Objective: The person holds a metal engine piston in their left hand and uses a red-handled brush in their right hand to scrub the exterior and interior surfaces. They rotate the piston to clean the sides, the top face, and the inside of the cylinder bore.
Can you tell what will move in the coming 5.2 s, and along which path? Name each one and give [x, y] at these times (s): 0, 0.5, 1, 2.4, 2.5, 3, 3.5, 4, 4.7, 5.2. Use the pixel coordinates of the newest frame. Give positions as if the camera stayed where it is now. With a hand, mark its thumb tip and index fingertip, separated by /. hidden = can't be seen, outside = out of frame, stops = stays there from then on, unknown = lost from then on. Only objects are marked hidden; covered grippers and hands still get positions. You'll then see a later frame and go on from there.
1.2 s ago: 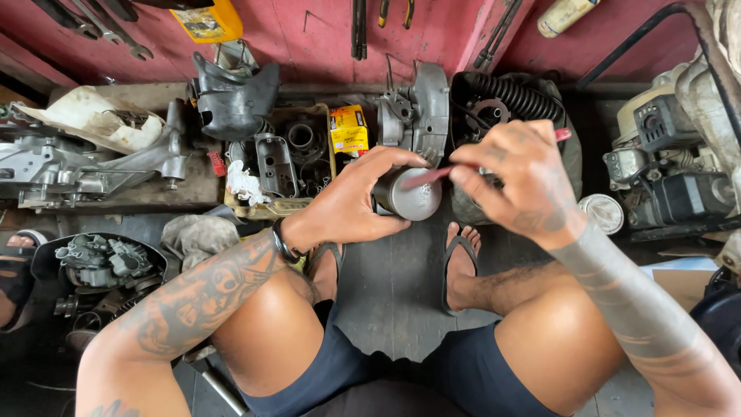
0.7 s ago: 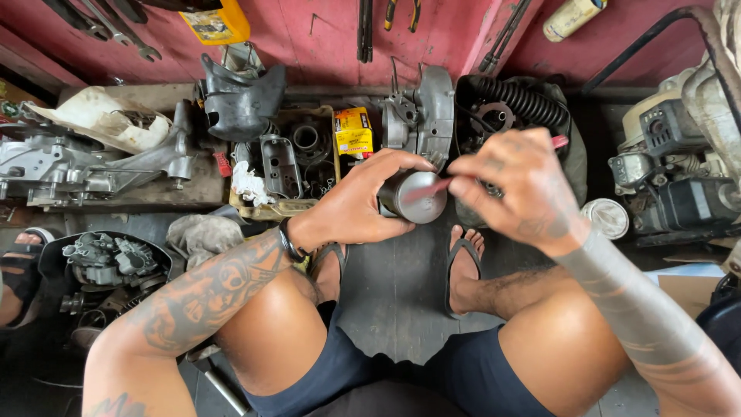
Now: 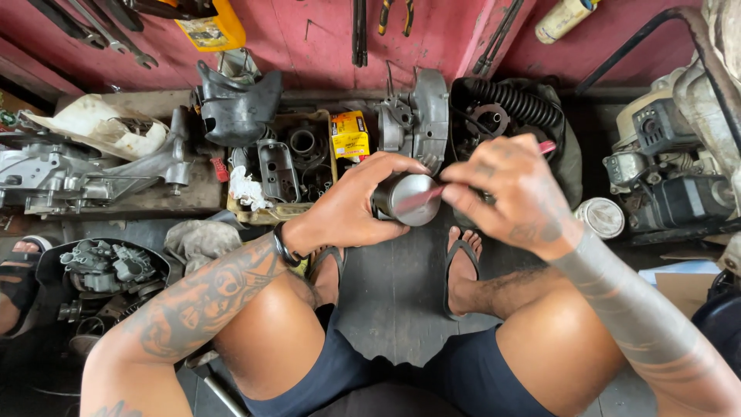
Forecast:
red-handled brush: [476, 176] [484, 168] [486, 166] [486, 167] [475, 179] [484, 169] [481, 172] [476, 182] [487, 171] [490, 168]
right hand: [445, 193]/[443, 175] [452, 180]/[452, 165] [454, 177]/[453, 164] [456, 180]/[478, 170] [442, 197]/[465, 182] [455, 182]/[475, 171] [447, 188]/[470, 175] [442, 201]/[466, 185] [458, 183]/[477, 173] [458, 183]/[478, 172]

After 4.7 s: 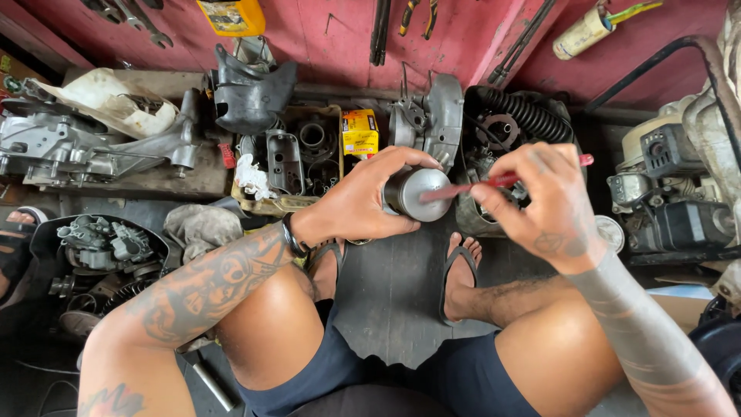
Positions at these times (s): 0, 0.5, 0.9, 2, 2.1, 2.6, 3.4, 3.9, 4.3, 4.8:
right hand: [475, 188]/[495, 180] [476, 188]/[496, 179] [463, 200]/[485, 186] [466, 202]/[486, 191] [476, 188]/[493, 182] [466, 198]/[487, 187] [464, 199]/[486, 189] [466, 199]/[489, 188] [479, 177]/[500, 169] [479, 187]/[495, 183]

